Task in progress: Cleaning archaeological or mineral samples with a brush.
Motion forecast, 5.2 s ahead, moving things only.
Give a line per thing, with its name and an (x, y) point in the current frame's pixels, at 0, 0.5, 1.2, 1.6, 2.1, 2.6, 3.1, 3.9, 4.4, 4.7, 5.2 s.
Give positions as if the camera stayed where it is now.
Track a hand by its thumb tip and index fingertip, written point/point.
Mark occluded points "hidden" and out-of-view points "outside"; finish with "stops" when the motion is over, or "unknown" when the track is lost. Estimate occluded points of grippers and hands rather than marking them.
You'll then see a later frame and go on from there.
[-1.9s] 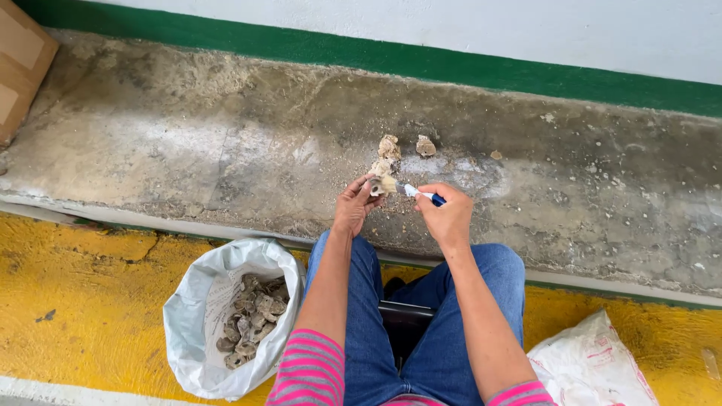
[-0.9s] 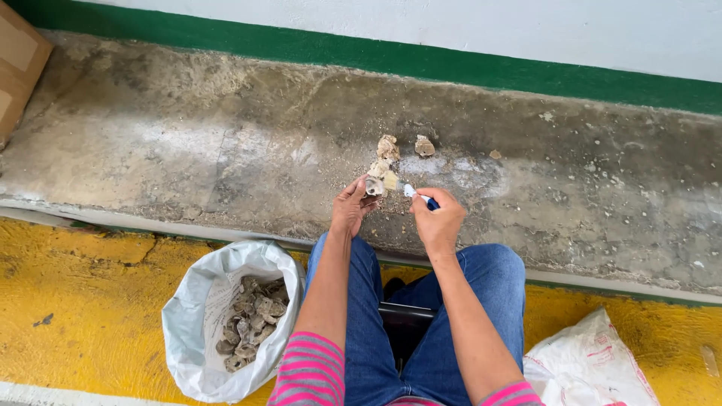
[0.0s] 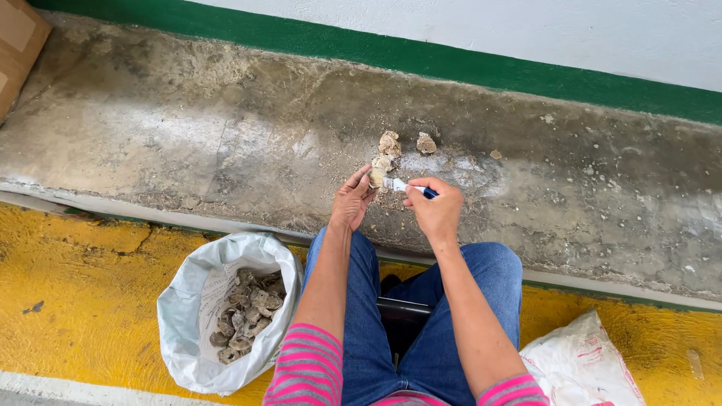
paintbrush with white and blue handle: (403, 185) (396, 186) (411, 184) (425, 177) (436, 187) (426, 183) (418, 194) (417, 192) (405, 188) (411, 187) (413, 195)
small grey-beige shell sample: (376, 178) (371, 179) (372, 186) (374, 188) (376, 195) (368, 192) (365, 189) (358, 187) (355, 186) (354, 184) (360, 192)
left hand: (368, 177)/(369, 166) (361, 177)/(366, 170) (364, 183)/(372, 180) (374, 197)/(369, 175) (372, 200)/(370, 184) (368, 201)/(370, 183) (367, 198)/(365, 181) (361, 194)/(351, 183) (362, 193)/(350, 184) (359, 190)/(347, 181) (371, 201)/(366, 181)
right hand: (410, 188)/(409, 185) (405, 190)/(404, 187) (422, 189)/(423, 184) (441, 184)/(440, 177) (447, 189)/(445, 187) (439, 189)/(437, 186) (426, 198)/(426, 194) (422, 197)/(425, 194) (410, 199)/(412, 193) (416, 196)/(419, 192) (420, 201)/(421, 197)

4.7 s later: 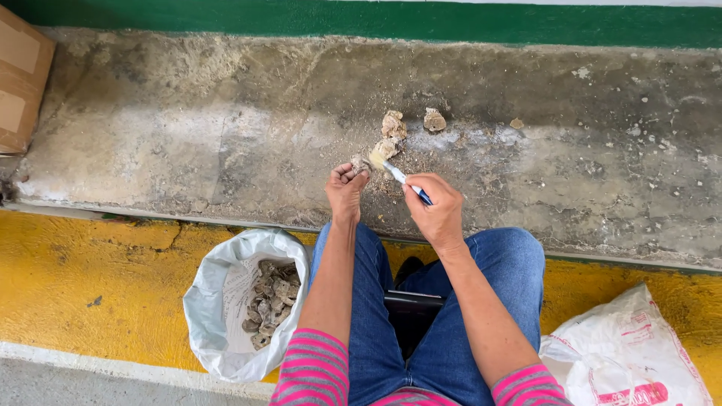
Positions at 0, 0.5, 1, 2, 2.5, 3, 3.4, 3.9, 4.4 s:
paintbrush with white and blue handle: (399, 176) (409, 181) (420, 175) (422, 173) (406, 177) (416, 174) (410, 182) (428, 171) (430, 181)
small grey-beige shell sample: (359, 166) (364, 175) (373, 178) (369, 171) (363, 175) (363, 172) (360, 173) (362, 175) (377, 179)
left hand: (364, 172)/(351, 163) (376, 183)/(369, 162) (369, 188)/(367, 167) (360, 176)/(359, 164) (355, 175)/(360, 169) (355, 177)/(359, 174) (354, 178)/(360, 174) (352, 177)/(358, 170) (365, 178)/(368, 169)
right hand: (406, 186)/(408, 181) (417, 186)/(418, 182) (430, 180)/(430, 176) (436, 176)/(436, 174) (418, 185)/(418, 180) (425, 181)/(426, 175) (419, 190)/(420, 185) (438, 187)/(437, 173) (449, 173)/(445, 174)

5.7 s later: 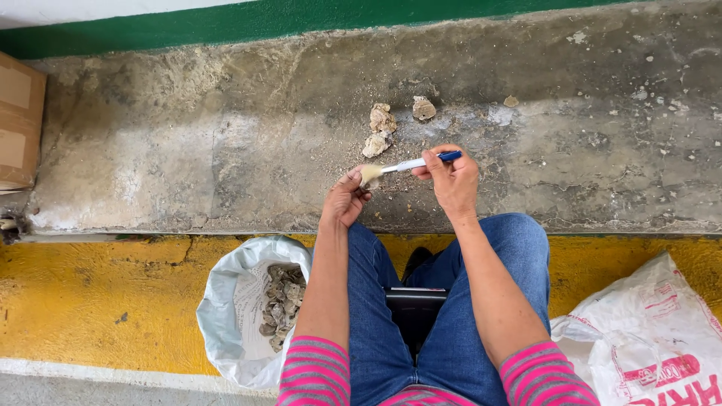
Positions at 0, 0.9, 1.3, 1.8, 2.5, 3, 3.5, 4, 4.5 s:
paintbrush with white and blue handle: (411, 165) (423, 154) (416, 156) (419, 157) (419, 158) (416, 158) (420, 156) (463, 132) (452, 147)
small grey-beige shell sample: (368, 178) (369, 171) (368, 177) (363, 174) (363, 175) (369, 168) (379, 163) (261, 270) (256, 322)
left hand: (358, 174)/(365, 166) (358, 174)/(361, 165) (374, 181)/(358, 158) (367, 182)/(357, 160) (365, 181)/(352, 161) (364, 180)/(362, 161) (370, 178)/(376, 163) (252, 287)/(253, 272) (363, 165)/(364, 144)
right hand: (428, 152)/(427, 154) (440, 145)/(439, 145) (432, 145)/(434, 146) (439, 146)/(435, 147) (441, 149)/(439, 146) (437, 146)/(434, 144) (437, 145)/(435, 145) (505, 126)/(490, 138) (491, 154)/(481, 158)

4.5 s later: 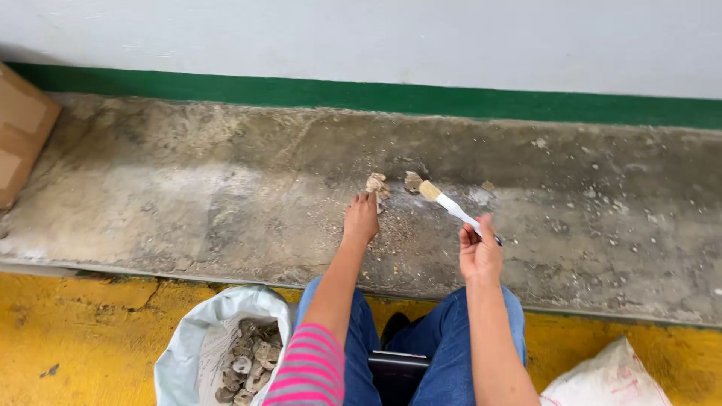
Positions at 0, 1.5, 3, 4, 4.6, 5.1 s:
paintbrush with white and blue handle: (455, 209) (420, 230) (438, 219) (423, 219) (418, 226) (429, 218)
cream shell sample with a hole: (376, 202) (382, 220) (388, 227) (388, 222) (379, 218) (380, 224)
left hand: (370, 216)/(373, 196) (363, 217)/(375, 210) (368, 219)/(376, 211) (373, 225)/(372, 208) (365, 221)/(363, 209) (361, 220)/(365, 211)
right hand: (489, 218)/(480, 221) (425, 231)/(427, 226) (442, 223)/(444, 219) (436, 213)/(434, 213) (428, 219)/(427, 219) (435, 217)/(434, 217)

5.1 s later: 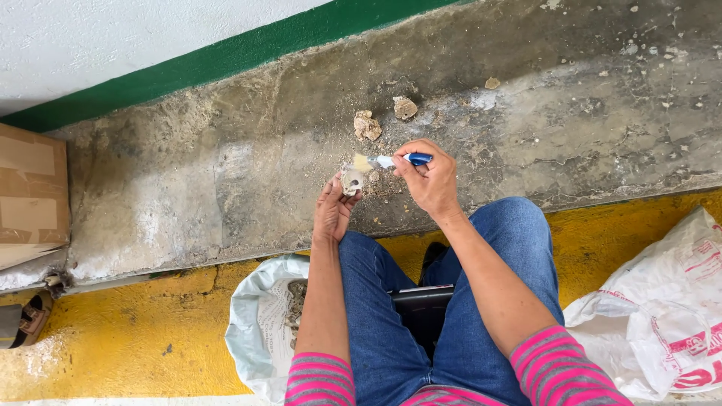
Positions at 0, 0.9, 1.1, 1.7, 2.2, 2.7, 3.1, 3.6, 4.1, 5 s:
paintbrush with white and blue handle: (388, 161) (386, 170) (397, 160) (402, 163) (413, 151) (389, 169) (386, 176) (399, 161) (391, 169) (399, 158)
left hand: (338, 182)/(342, 171) (339, 183)/(350, 175) (340, 185)/(350, 174) (341, 186)/(351, 177) (360, 193)/(348, 171) (371, 200)/(344, 168) (370, 197)/(342, 168) (365, 203)/(350, 166) (372, 196)/(356, 172) (368, 194)/(352, 174)
right hand: (393, 158)/(393, 158) (394, 170)/(395, 165) (403, 167)/(405, 161) (407, 169)/(407, 164) (424, 144)/(423, 143) (398, 161)/(398, 160) (397, 164)/(397, 162) (397, 159)/(400, 159) (401, 157)/(402, 156) (403, 156)/(405, 155)

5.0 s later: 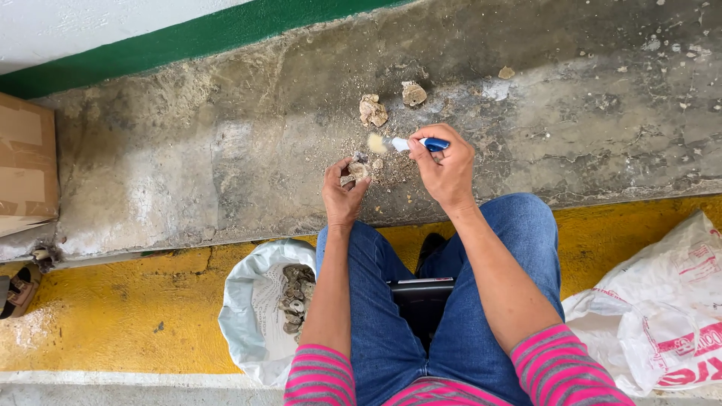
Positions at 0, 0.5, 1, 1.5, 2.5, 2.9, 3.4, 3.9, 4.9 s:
paintbrush with white and blue handle: (404, 144) (406, 142) (402, 144) (397, 155) (382, 164) (382, 165) (389, 156) (367, 174) (373, 159)
left hand: (368, 179)/(352, 158) (346, 170)/(343, 151) (348, 170)/(354, 154) (347, 171)/(355, 158) (349, 179)/(344, 155) (353, 182)/(345, 159) (343, 175)/(338, 155) (350, 175)/(351, 157) (342, 170)/(350, 156)
right hand: (408, 143)/(410, 142) (421, 134)/(419, 133) (418, 141)/(417, 135) (412, 153)/(411, 148) (391, 155)/(391, 155) (391, 159)/(391, 158) (395, 153)/(397, 151) (376, 170)/(377, 165) (389, 158)/(389, 151)

